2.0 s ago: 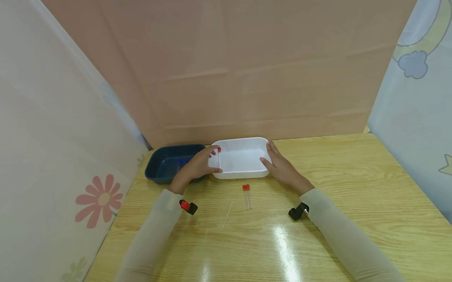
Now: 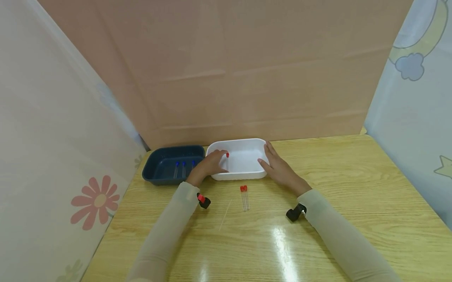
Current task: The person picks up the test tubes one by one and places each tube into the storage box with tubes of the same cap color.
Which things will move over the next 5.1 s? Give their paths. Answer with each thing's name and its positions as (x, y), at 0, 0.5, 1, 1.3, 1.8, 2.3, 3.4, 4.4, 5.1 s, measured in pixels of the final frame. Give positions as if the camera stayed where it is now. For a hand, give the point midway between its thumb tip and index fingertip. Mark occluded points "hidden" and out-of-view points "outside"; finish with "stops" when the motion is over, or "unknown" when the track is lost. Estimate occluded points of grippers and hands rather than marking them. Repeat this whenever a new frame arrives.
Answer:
left hand: (232, 165) (230, 166) (230, 167) (230, 167) (232, 164) (230, 162) (232, 169) (234, 182) (241, 194)

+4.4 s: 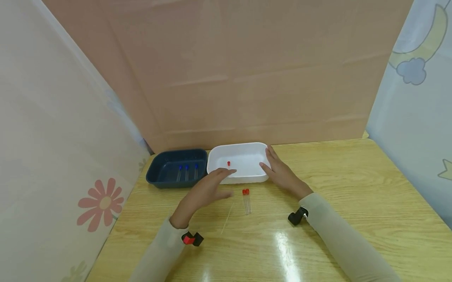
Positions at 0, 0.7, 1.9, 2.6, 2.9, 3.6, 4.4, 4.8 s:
red-capped test tube: (245, 201) (245, 201) (245, 201) (245, 201) (245, 202) (245, 202) (241, 195) (238, 189)
left hand: (238, 185) (244, 197) (250, 205) (250, 204) (250, 204) (250, 205) (246, 198) (243, 191)

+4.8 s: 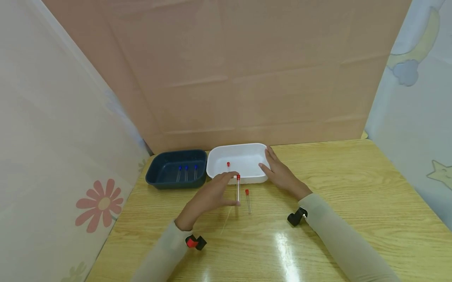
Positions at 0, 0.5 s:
red-capped test tube: (238, 189) (234, 178)
left hand: (242, 191) (238, 181)

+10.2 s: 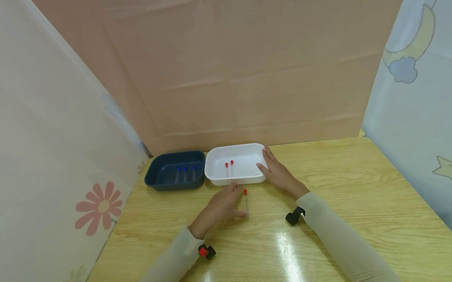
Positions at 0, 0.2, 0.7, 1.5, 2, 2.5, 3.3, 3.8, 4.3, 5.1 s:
red-capped test tube: (247, 202) (247, 202) (247, 201) (247, 202) (248, 202) (246, 199) (244, 188) (240, 175) (237, 169) (237, 164)
left hand: (251, 204) (251, 204) (251, 204) (252, 203) (252, 204) (250, 201) (248, 190) (244, 177) (241, 171) (242, 166)

